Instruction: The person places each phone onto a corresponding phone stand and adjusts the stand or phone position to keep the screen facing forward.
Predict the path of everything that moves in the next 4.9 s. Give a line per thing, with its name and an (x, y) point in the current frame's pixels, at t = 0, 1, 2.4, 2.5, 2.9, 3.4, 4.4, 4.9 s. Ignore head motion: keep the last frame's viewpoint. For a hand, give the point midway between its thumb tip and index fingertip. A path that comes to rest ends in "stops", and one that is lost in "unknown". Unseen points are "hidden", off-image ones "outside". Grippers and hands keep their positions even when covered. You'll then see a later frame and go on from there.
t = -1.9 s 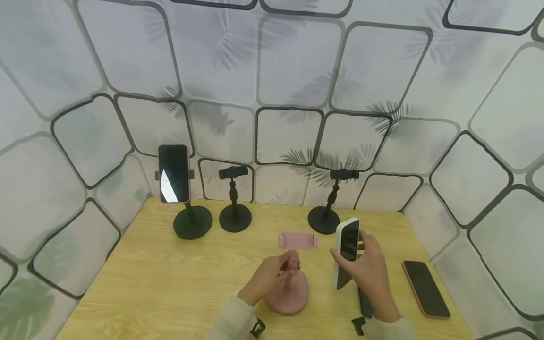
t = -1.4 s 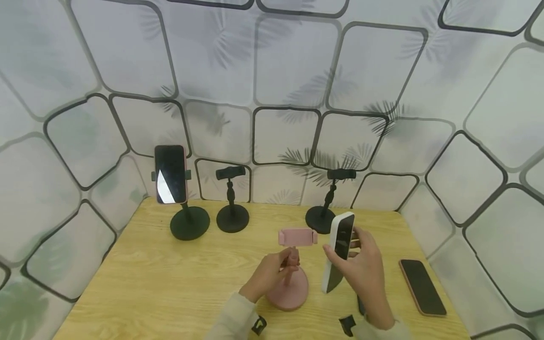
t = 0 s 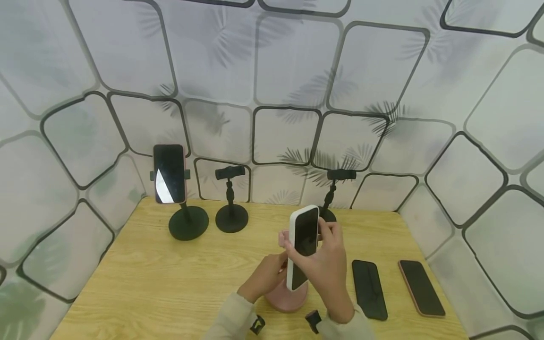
left hand: (293, 260) (294, 261) (288, 247) (284, 244) (284, 243) (284, 243) (279, 249) (282, 242)

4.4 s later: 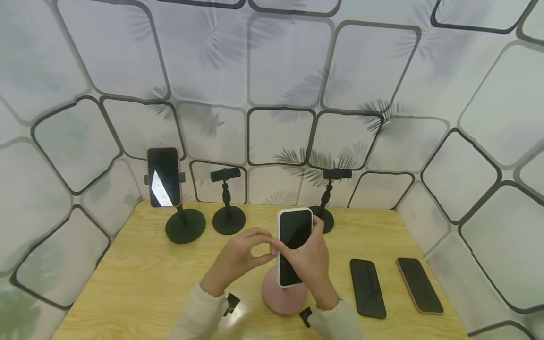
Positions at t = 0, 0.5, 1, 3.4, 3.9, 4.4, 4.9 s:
white-cased phone: (294, 246) (294, 247) (292, 248) (290, 250) (289, 249) (287, 229) (285, 213)
pink phone stand: (284, 292) (282, 292) (284, 291) hidden (285, 295) (282, 274) (279, 255)
right hand: (291, 228) (290, 229) (294, 231) (307, 238) (291, 269) unknown

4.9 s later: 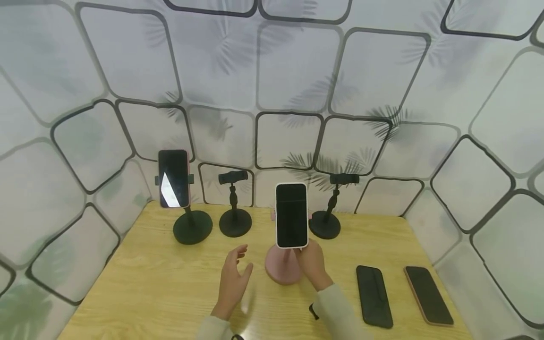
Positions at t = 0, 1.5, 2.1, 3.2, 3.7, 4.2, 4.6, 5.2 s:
white-cased phone: (292, 215) (289, 175) stops
pink phone stand: (285, 258) (285, 213) stops
black phone stand: (234, 203) (233, 201) (240, 211) (283, 264) (286, 274) (289, 275) stops
left hand: (250, 254) (235, 194) (245, 205) (287, 257) (295, 266) (296, 270) stops
right hand: (295, 242) (293, 206) (297, 216) (288, 237) (283, 250) (283, 250) (286, 248) (292, 245)

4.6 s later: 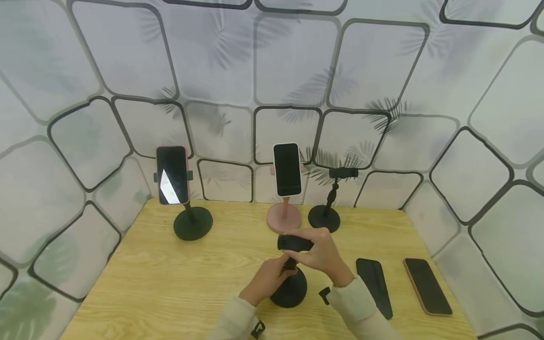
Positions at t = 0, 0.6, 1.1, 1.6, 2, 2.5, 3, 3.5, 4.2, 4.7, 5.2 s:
right hand: (285, 243) (291, 240) (323, 244) (355, 258) (357, 265) (358, 267) (364, 272) (368, 284) (366, 286) (370, 285) (368, 282)

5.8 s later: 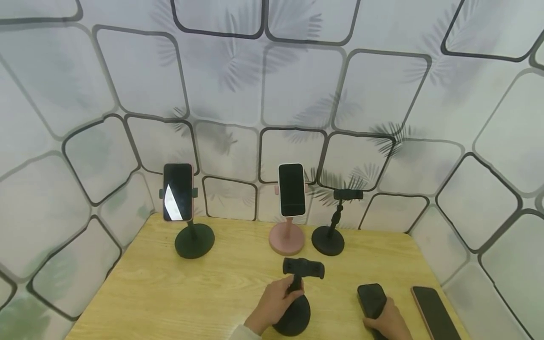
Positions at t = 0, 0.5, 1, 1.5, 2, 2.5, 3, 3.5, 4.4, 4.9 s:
black phone stand: (296, 292) (295, 291) (294, 284) (292, 279) (293, 278) (295, 277) (293, 284) (293, 288) (291, 293) (291, 292)
black phone: (376, 310) (369, 304) (358, 287) (352, 270) (344, 255) (319, 248) (308, 247) (306, 250) stops
left hand: (303, 290) (303, 290) (302, 283) (300, 277) (301, 276) (302, 276) (297, 272) stops
right hand: (373, 309) (364, 297) (354, 279) (349, 258) (339, 242) (313, 236) (303, 237) stops

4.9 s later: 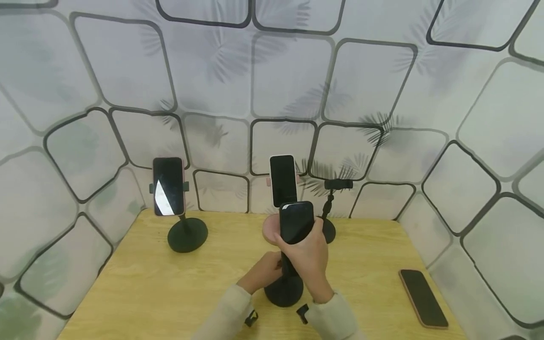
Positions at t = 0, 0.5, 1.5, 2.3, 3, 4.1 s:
left hand: (293, 261) (284, 240) (282, 243) (277, 246) (272, 242) (272, 242)
right hand: (292, 226) (291, 227) (290, 226) (289, 226) (291, 226) (298, 215)

